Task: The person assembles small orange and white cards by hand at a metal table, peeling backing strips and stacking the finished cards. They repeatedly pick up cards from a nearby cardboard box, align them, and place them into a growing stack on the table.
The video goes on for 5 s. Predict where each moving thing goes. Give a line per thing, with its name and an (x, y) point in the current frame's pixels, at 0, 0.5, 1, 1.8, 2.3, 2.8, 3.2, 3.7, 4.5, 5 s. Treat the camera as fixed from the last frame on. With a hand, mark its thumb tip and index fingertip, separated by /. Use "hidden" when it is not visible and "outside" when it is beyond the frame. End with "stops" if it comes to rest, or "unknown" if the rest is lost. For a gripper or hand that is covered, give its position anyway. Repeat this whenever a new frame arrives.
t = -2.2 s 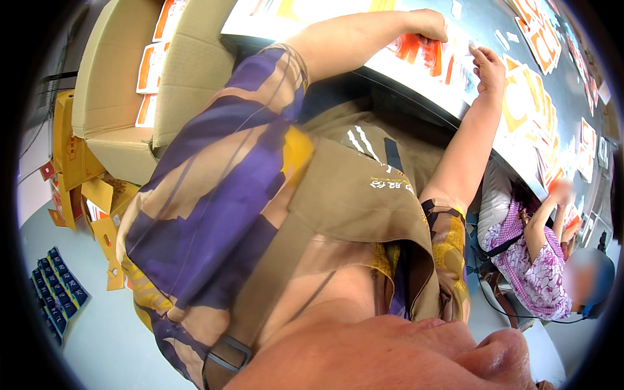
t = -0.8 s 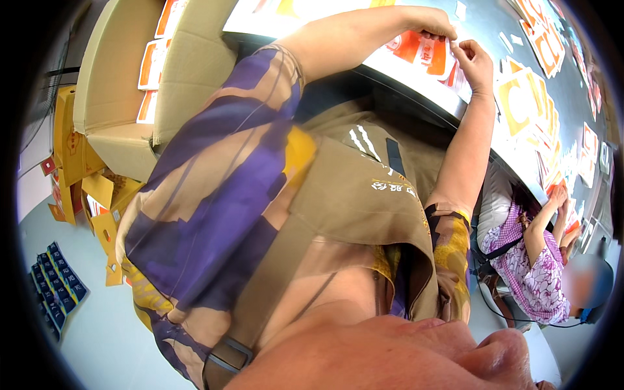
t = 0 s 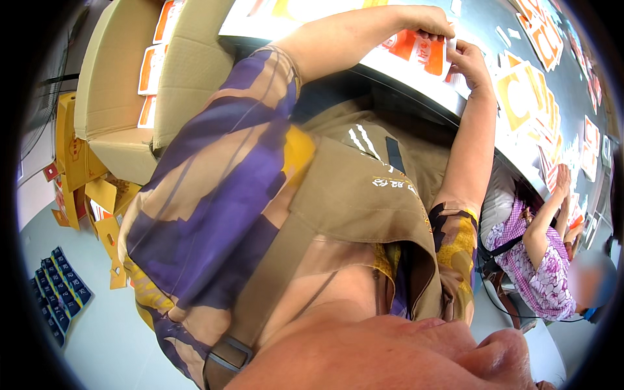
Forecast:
orange and white pouch: (425, 51) (433, 53) (430, 54) (384, 19) hidden hidden hidden hidden hidden hidden
orange and white pouch: hidden hidden hidden (422, 46) (422, 46) (418, 51) (424, 50) (422, 51) (432, 57) (429, 56)
left hand: (453, 36)/(440, 41) (472, 30)/(461, 28) (456, 46)/(446, 37) (422, 9)/(412, 1) (414, 33)/(408, 21) (436, 42)/(416, 29) (441, 31)/(433, 35) (447, 36)/(436, 40) (449, 47)/(439, 43) (451, 43)/(441, 43)
right hand: (445, 48)/(443, 50) (438, 44)/(437, 40) (456, 53)/(452, 52) (459, 42)/(455, 43) (458, 40)/(450, 41) (461, 39)/(451, 43) (457, 39)/(450, 43) (452, 44)/(445, 39) (460, 57)/(456, 50) (490, 92)/(492, 91)

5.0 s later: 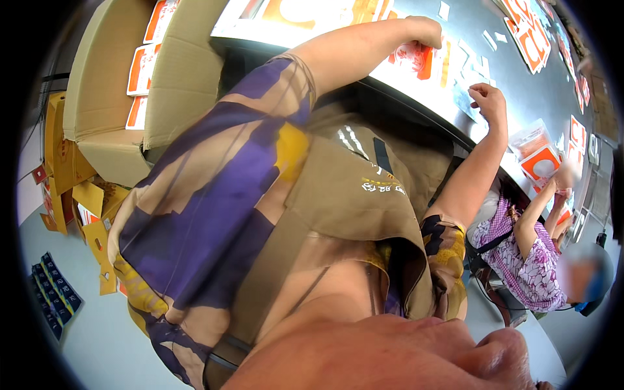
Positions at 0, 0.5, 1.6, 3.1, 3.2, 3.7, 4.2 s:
orange and white pouch: (413, 58) (412, 57) (417, 57) (403, 48) (398, 49) hidden hidden
left hand: (435, 46)/(425, 46) (437, 43)/(425, 45) (438, 37)/(432, 39) (428, 33)/(422, 28) (425, 30)/(418, 25) (438, 40)/(427, 43) (439, 47)/(426, 43)
right hand: (472, 92)/(475, 91) (471, 87)/(475, 89) (426, 51)/(428, 52) (431, 50)/(428, 53) (436, 54)/(434, 56) (434, 46)/(432, 49) (442, 55)/(443, 57)

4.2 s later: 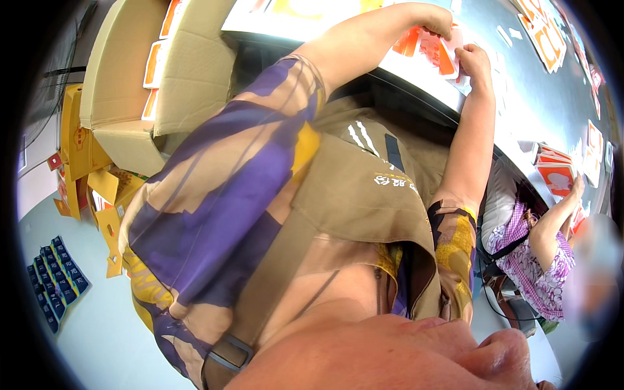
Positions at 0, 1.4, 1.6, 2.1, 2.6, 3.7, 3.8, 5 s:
orange and white pouch: (436, 54) (439, 55) (440, 56) (437, 51) (408, 41) hidden hidden hidden
orange and white pouch: hidden hidden hidden hidden hidden (431, 59) (432, 57) (447, 59)
left hand: (454, 43)/(441, 38) (468, 38)/(450, 41) (473, 45)/(454, 46) (469, 38)/(452, 33) (435, 17)/(431, 17) (456, 43)/(435, 42) (458, 44)/(436, 44) (457, 44)/(449, 41)
right hand: (458, 51)/(459, 53) (458, 50)/(467, 49) (457, 41)/(468, 50) (443, 45)/(449, 43) (455, 48)/(447, 47) (458, 42)/(451, 49) (458, 42)/(451, 49) (462, 43)/(463, 44)

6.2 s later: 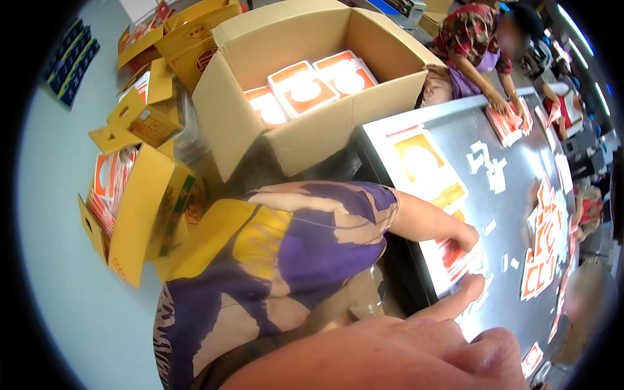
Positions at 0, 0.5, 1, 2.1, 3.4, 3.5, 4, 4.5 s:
left hand: (463, 243)/(460, 244) (465, 247)/(463, 246) (468, 255)/(461, 248) (477, 251)/(492, 242) (464, 252)/(457, 248) (462, 251)/(453, 247) (473, 244)/(464, 239) (472, 253)/(466, 246)
right hand: (469, 275)/(472, 278) (474, 255)/(474, 258) (469, 255)/(470, 261) (474, 252)/(466, 254) (474, 260)/(472, 257) (474, 257)/(472, 255) (469, 252)/(464, 249) (463, 253)/(463, 251)

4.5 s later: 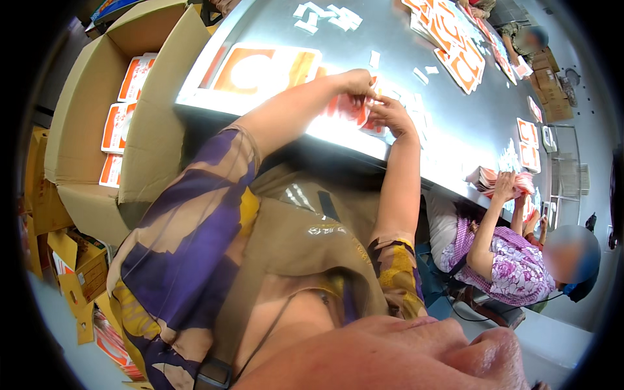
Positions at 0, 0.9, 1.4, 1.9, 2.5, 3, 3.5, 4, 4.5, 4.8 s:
orange and white pouch: (351, 108) (356, 113) (357, 113) (362, 114) (361, 117) (363, 116) (350, 114) (350, 113) (338, 104) (341, 104)
left hand: (378, 97)/(367, 96) (370, 104)/(360, 104) (370, 101)/(365, 107) (375, 96)/(369, 101) (382, 103)/(373, 105) (385, 97)/(375, 103) (368, 99)/(368, 97) (367, 97)/(368, 102) (349, 87)/(345, 92) (351, 87)/(347, 91)
right hand: (368, 105)/(369, 102) (399, 106)/(402, 108) (385, 101)/(382, 103) (376, 105)/(382, 110) (382, 103)/(380, 105) (378, 107)/(377, 110) (371, 108)/(367, 111) (388, 103)/(382, 107) (378, 99)/(376, 104) (383, 93)/(381, 100)

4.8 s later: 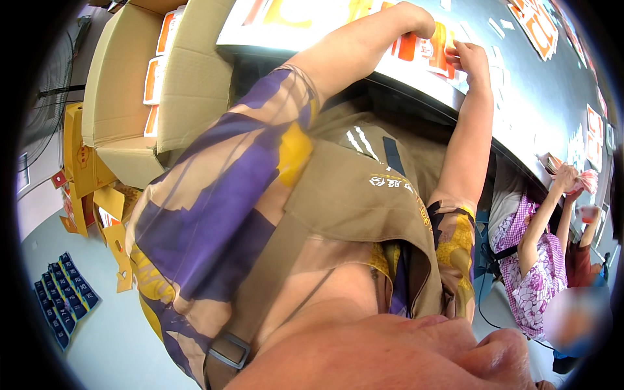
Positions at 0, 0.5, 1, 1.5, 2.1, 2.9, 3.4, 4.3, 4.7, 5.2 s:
stack of orange and white pouches: (570, 175) (570, 175) (570, 175) (570, 175) (570, 175) (570, 175) (570, 175) (535, 77) (511, 73) (331, 188)
left hand: (417, 28)/(412, 32) (454, 29)/(437, 35) (445, 41)/(438, 41) (449, 43)/(440, 45) (463, 52)/(449, 47) (453, 43)/(448, 43) (457, 43)/(449, 43) (465, 46)/(449, 43) outside/(477, 26) (420, 62)/(426, 53)
right hand: (455, 41)/(452, 48) (441, 38)/(443, 42) (438, 47)/(439, 50) (477, 52)/(478, 51) (479, 62)/(486, 61) (452, 50)/(454, 50) (478, 48)/(478, 48) (524, 79)/(516, 65) (501, 90)/(499, 77) (483, 112)/(485, 96)

